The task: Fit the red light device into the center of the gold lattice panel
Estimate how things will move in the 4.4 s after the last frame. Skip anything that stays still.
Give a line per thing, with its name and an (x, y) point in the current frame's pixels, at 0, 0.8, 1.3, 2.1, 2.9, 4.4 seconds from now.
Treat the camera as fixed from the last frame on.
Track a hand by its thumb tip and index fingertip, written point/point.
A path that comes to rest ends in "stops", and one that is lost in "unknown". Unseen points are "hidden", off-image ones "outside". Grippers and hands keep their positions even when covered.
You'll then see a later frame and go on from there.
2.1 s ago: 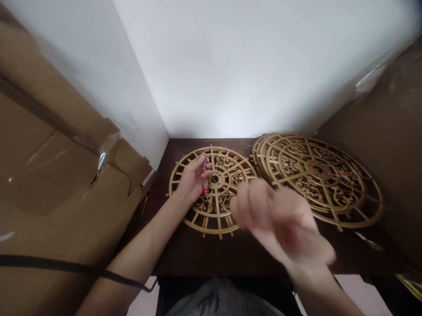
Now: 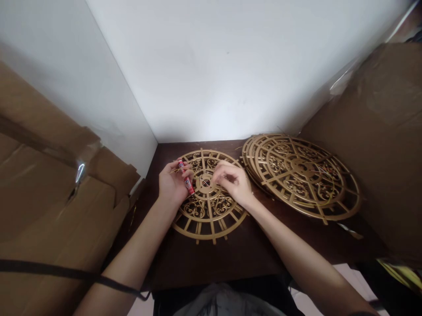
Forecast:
red cylindrical battery stick: (187, 178) (183, 177) (178, 173) (197, 179) (197, 181) (198, 190)
left hand: (182, 164)/(179, 160) (179, 164)/(175, 159) (172, 158)/(161, 156) (195, 162)/(188, 154) (195, 164)/(192, 159) (210, 168)/(207, 169)
right hand: (216, 178)/(213, 184) (212, 185)/(199, 190) (212, 185)/(197, 187) (210, 190)/(199, 195) (224, 166)/(221, 172) (212, 170)/(211, 176)

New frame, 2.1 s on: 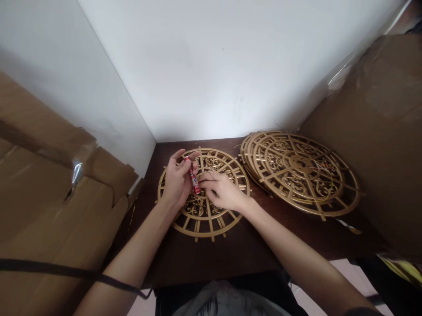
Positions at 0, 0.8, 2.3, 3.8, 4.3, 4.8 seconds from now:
red cylindrical battery stick: (194, 177) (194, 179) (195, 189) stops
left hand: (192, 161)/(184, 153) (192, 163)/(189, 158) (207, 166)/(204, 167) stops
right hand: (207, 188)/(197, 194) (221, 165)/(218, 170) (208, 168)/(208, 174) stops

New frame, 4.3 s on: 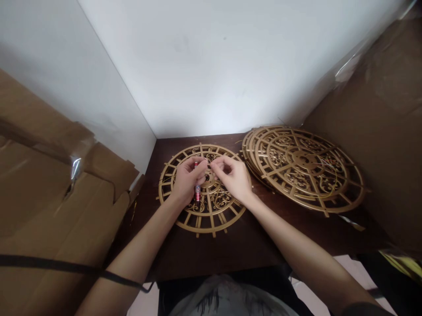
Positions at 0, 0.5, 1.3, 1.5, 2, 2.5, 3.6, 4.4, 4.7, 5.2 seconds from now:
red cylindrical battery stick: (197, 186) (198, 187) (198, 187) (198, 187) (199, 187) (201, 178) (202, 183) (201, 183) (199, 182) (193, 180)
left hand: (210, 163)/(206, 163) (210, 163)/(205, 165) (209, 163)/(206, 165) (209, 163)/(207, 166) (214, 167)/(211, 169) (201, 161)/(195, 155) (212, 165)/(211, 160) (210, 165)/(208, 161) (207, 162)/(204, 159) (199, 156)/(196, 157)
right hand: (212, 165)/(212, 169) (211, 166)/(210, 168) (212, 166)/(211, 169) (212, 165)/(212, 167) (212, 162)/(212, 163) (212, 161)/(213, 162) (214, 162)/(213, 164) (221, 158)/(215, 156) (220, 164)/(213, 165) (210, 175)/(205, 175)

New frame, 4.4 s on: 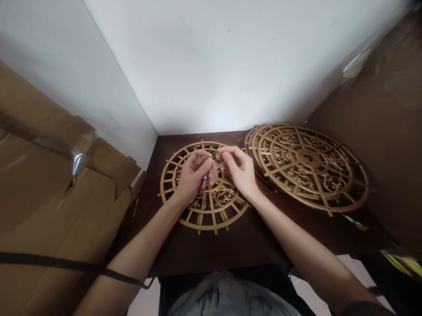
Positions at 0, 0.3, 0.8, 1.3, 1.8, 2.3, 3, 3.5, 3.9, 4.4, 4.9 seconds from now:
red cylindrical battery stick: (204, 180) (201, 179) (195, 177) (192, 173) (192, 172) (195, 172) (198, 178) stops
left hand: (213, 162)/(211, 158) (209, 159)/(207, 156) (201, 152)/(199, 154) (192, 150)/(187, 156) (192, 149)/(186, 156) (192, 150)/(186, 155) (197, 154)/(189, 159) stops
right hand: (224, 155)/(218, 153) (223, 161)/(215, 162) (212, 172)/(207, 172) (202, 188)/(201, 191) (202, 189)/(205, 194) (204, 188)/(212, 194) (205, 193)/(211, 198) stops

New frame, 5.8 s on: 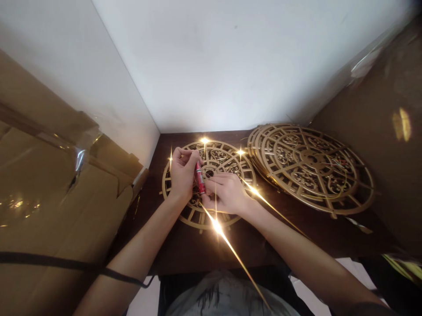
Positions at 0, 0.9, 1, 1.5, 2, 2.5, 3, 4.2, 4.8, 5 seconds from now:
right hand: (206, 192)/(212, 197) (206, 192)/(212, 197) (206, 192)/(212, 197) (204, 191)/(213, 200) (203, 191)/(213, 200) (203, 193)/(214, 202) (207, 185)/(210, 193) (217, 175)/(219, 171) (207, 180)/(207, 181) (208, 178)/(212, 183)

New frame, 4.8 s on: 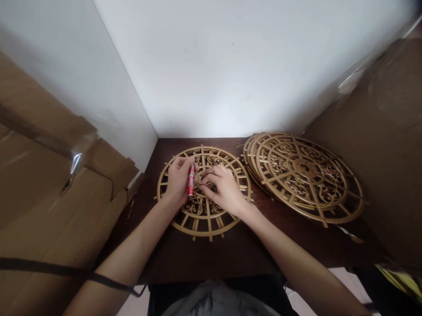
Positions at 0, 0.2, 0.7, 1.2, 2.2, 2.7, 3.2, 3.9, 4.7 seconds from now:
red cylindrical battery stick: (191, 180) (192, 180) (183, 174) (176, 171) (190, 177) (197, 180) (197, 184) (198, 181) (199, 181)
left hand: (197, 158)/(191, 163) (197, 158)/(191, 163) (185, 153)/(179, 159) (166, 150)/(160, 149) (192, 155)/(194, 164) (202, 161)/(207, 160) (206, 163)/(206, 159) (213, 173)/(207, 160) (213, 173)/(208, 160)
right hand: (203, 186)/(203, 187) (204, 184)/(207, 189) (214, 170)/(212, 172) (219, 163)/(217, 166) (208, 181)/(206, 185) (207, 183)/(201, 186) (214, 170)/(210, 171) stops

